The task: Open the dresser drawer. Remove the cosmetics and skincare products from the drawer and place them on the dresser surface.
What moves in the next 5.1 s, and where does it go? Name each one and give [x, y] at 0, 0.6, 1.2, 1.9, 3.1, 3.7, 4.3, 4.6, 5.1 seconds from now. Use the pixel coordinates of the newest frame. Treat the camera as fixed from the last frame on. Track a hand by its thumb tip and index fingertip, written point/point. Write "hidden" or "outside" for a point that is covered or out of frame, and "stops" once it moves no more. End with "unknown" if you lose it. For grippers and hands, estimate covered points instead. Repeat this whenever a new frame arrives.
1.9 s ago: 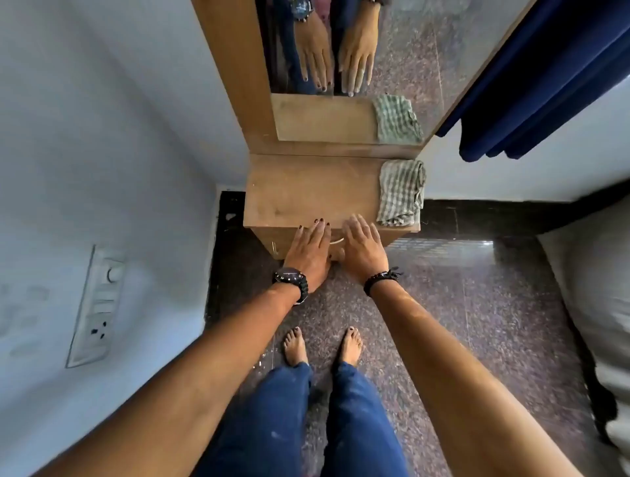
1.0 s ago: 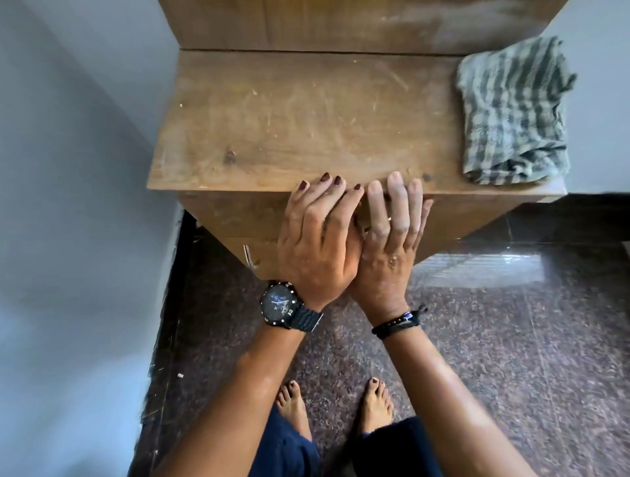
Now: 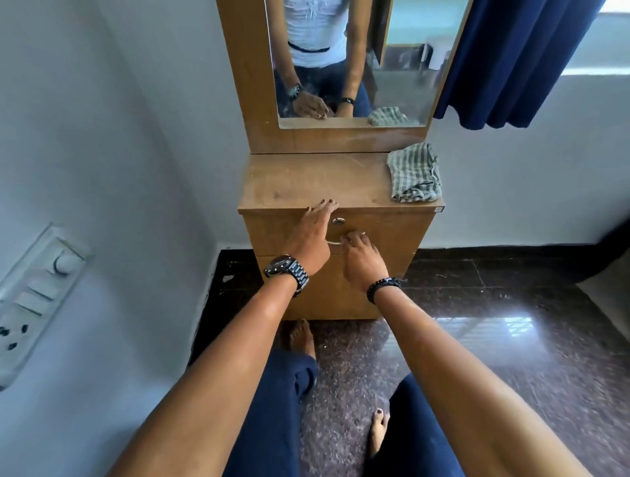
wooden dresser drawer: [340, 232] [339, 239] [334, 276] stops
small nude nail polish with black cap: hidden hidden hidden [317, 268] [305, 277] [267, 161] [266, 142] stops
small mauve nail polish with black cap: hidden hidden hidden hidden [321, 276] [292, 156] [282, 142] stops
left hand: [315, 234]/[335, 201] [321, 276]/[327, 240] [303, 261]/[312, 242] [309, 274]/[309, 259] [306, 280]/[310, 271] [279, 164]/[270, 153] [268, 150]/[259, 135] [284, 166]/[277, 150] [338, 247]/[343, 229]
right hand: [351, 256]/[344, 233] [354, 275]/[343, 251] [364, 261]/[356, 267] [368, 279]/[363, 277] [320, 279]/[321, 276] [288, 155]/[291, 154] [281, 152]/[287, 145] [301, 164]/[303, 163] [357, 241]/[352, 242]

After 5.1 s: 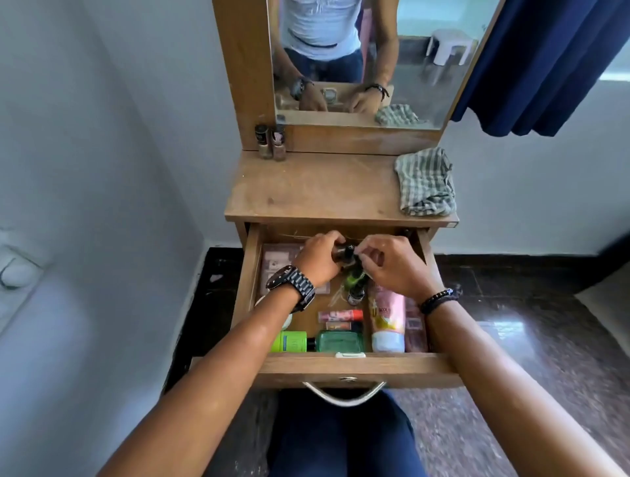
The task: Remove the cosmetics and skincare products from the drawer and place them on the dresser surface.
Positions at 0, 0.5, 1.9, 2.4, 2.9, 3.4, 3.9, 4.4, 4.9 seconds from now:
beige square nail polish with black cap: [342, 254] [347, 257] [264, 144] stops
lime green nail polish: [354, 276] [354, 278] [281, 151] stops
silver nail polish with white cap: [345, 249] [345, 249] [345, 249] [345, 249] [350, 253] [343, 256] [278, 204] [250, 158] [263, 162]
dark nail polish with pale pink cap: [362, 264] [362, 264] [362, 264] [362, 264] [368, 272] [372, 264] [335, 209] [283, 163] [280, 163]
left hand: [339, 262]/[344, 241] [344, 262]/[348, 252] [256, 147]/[260, 137] [301, 206]/[304, 195] [330, 250]/[336, 244] [337, 251]/[335, 241] [265, 209]/[258, 206] [259, 172]/[257, 163] [273, 168]/[257, 154]
right hand: [360, 257]/[355, 258] [355, 275]/[358, 272] [280, 142]/[283, 141] [315, 208]/[314, 206] [361, 259]/[366, 259] [367, 269]/[367, 261] [333, 214]/[339, 203] [281, 165]/[285, 158] [286, 169]/[293, 162]

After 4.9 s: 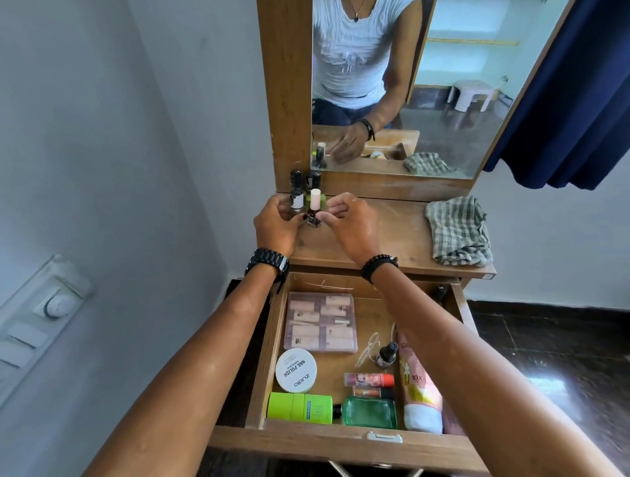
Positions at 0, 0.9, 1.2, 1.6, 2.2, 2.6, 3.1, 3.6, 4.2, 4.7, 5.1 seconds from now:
black nail polish bottle with white label: [386, 355] [386, 356] [379, 342] [368, 322] [352, 306] [298, 258] [288, 217] [290, 222] stops
pink and orange lip balm: [369, 380] [369, 380] [369, 380] [365, 382] [371, 353] [360, 266] [327, 235] [340, 244] stops
lip gloss tube with black cap: [373, 391] [373, 391] [373, 391] [373, 391] [373, 391] [373, 391] [373, 391] [373, 391] [366, 389] [357, 359] [290, 335]
left hand: [305, 212]/[291, 198] [382, 363]/[391, 337] [384, 348]/[381, 337] [373, 330]/[369, 318] [359, 315]/[352, 301] [311, 268]/[301, 251] [298, 224]/[280, 209] [329, 286]/[324, 275] [357, 380]/[363, 378] [354, 368]/[352, 358] [289, 345]/[278, 346]
right hand: [319, 213]/[326, 207] [410, 333]/[400, 333] [406, 341]/[398, 342] [374, 379]/[373, 369] [375, 361]/[374, 354] [360, 271]/[361, 265] [328, 223]/[331, 234] [341, 282]/[348, 287] [372, 389]/[373, 381] [368, 358]/[371, 352] [318, 382]/[298, 360]

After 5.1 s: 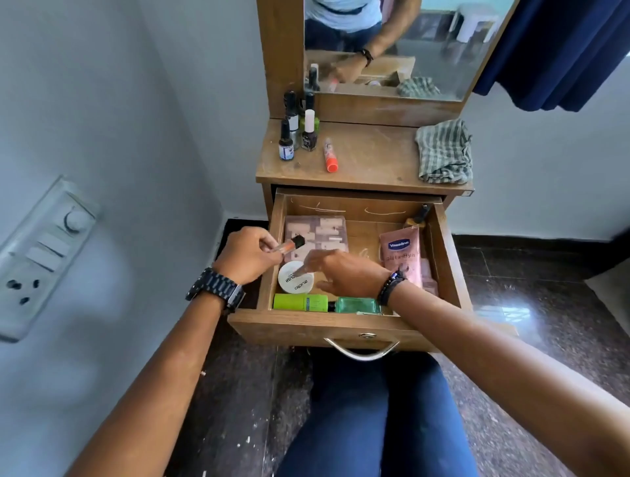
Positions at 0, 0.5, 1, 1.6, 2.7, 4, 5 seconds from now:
lip gloss tube with black cap: [289, 245] [285, 239] [305, 171] [302, 156] stops
round white jar: [295, 277] [310, 278] [357, 246] [361, 150] [342, 152] stops
clear box of press-on nails: [316, 237] [316, 237] [316, 237] [316, 237] [316, 237] [339, 243] [415, 162]
left hand: [289, 251]/[279, 253] [286, 240]/[277, 247] [304, 177]/[300, 177] [308, 167]/[301, 158] [293, 251]/[294, 241] [306, 259]/[300, 243] [382, 182]/[374, 175]
right hand: [314, 283]/[297, 268] [317, 290]/[294, 261] [350, 266]/[355, 234] [352, 159]/[365, 146] [333, 261]/[336, 233] [353, 245]/[357, 243] [416, 175]/[421, 175]

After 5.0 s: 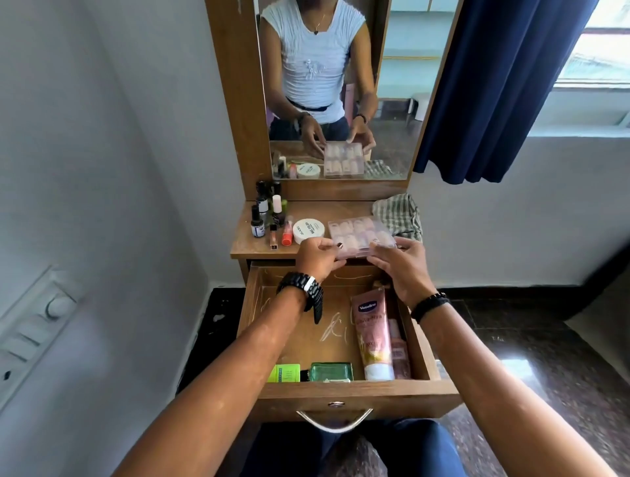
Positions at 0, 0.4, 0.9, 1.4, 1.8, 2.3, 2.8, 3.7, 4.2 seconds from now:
clear box of press-on nails: [362, 237] [347, 230] [346, 217] stops
pink Vaseline lotion tube: [373, 333] [373, 333] [373, 333] [373, 333] [370, 333] [366, 311] [343, 244] [335, 195] [335, 197]
left hand: [340, 253]/[335, 246] [329, 259]/[332, 247] [341, 258]/[337, 232] [350, 273]/[353, 253] [356, 336]/[361, 336] [361, 316]/[349, 309] [349, 254]/[350, 254] [349, 217]/[334, 191] [365, 267]/[361, 248]
right hand: [369, 245]/[377, 244] [355, 242]/[375, 243] [355, 231]/[363, 227] [374, 258]/[372, 251] [365, 339]/[382, 317] [366, 323]/[374, 309] [351, 278]/[356, 239] [364, 197]/[373, 186] [387, 257]/[385, 250]

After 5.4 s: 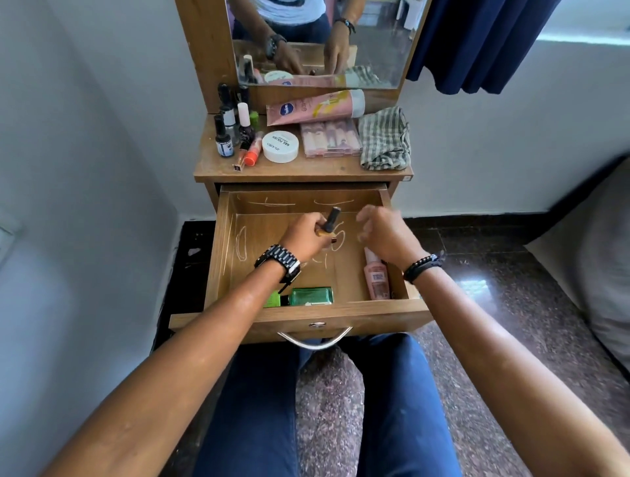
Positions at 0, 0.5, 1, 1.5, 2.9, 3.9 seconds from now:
mustard yellow nail polish: [327, 224] [318, 234] [313, 223] [299, 166] [293, 151] [293, 151]
small pink bottle: [375, 275] [367, 274] [353, 248] [352, 209] [323, 131] [325, 126]
left hand: [334, 236]/[330, 228] [322, 248]/[317, 237] [319, 232]/[312, 223] [305, 170]/[297, 161] [283, 199]/[275, 162] [287, 293]/[282, 274]
right hand: [365, 230]/[358, 223] [364, 263]/[361, 244] [346, 244]/[359, 222] [344, 219]/[353, 198] [330, 137]/[337, 123] [317, 296]/[315, 285]

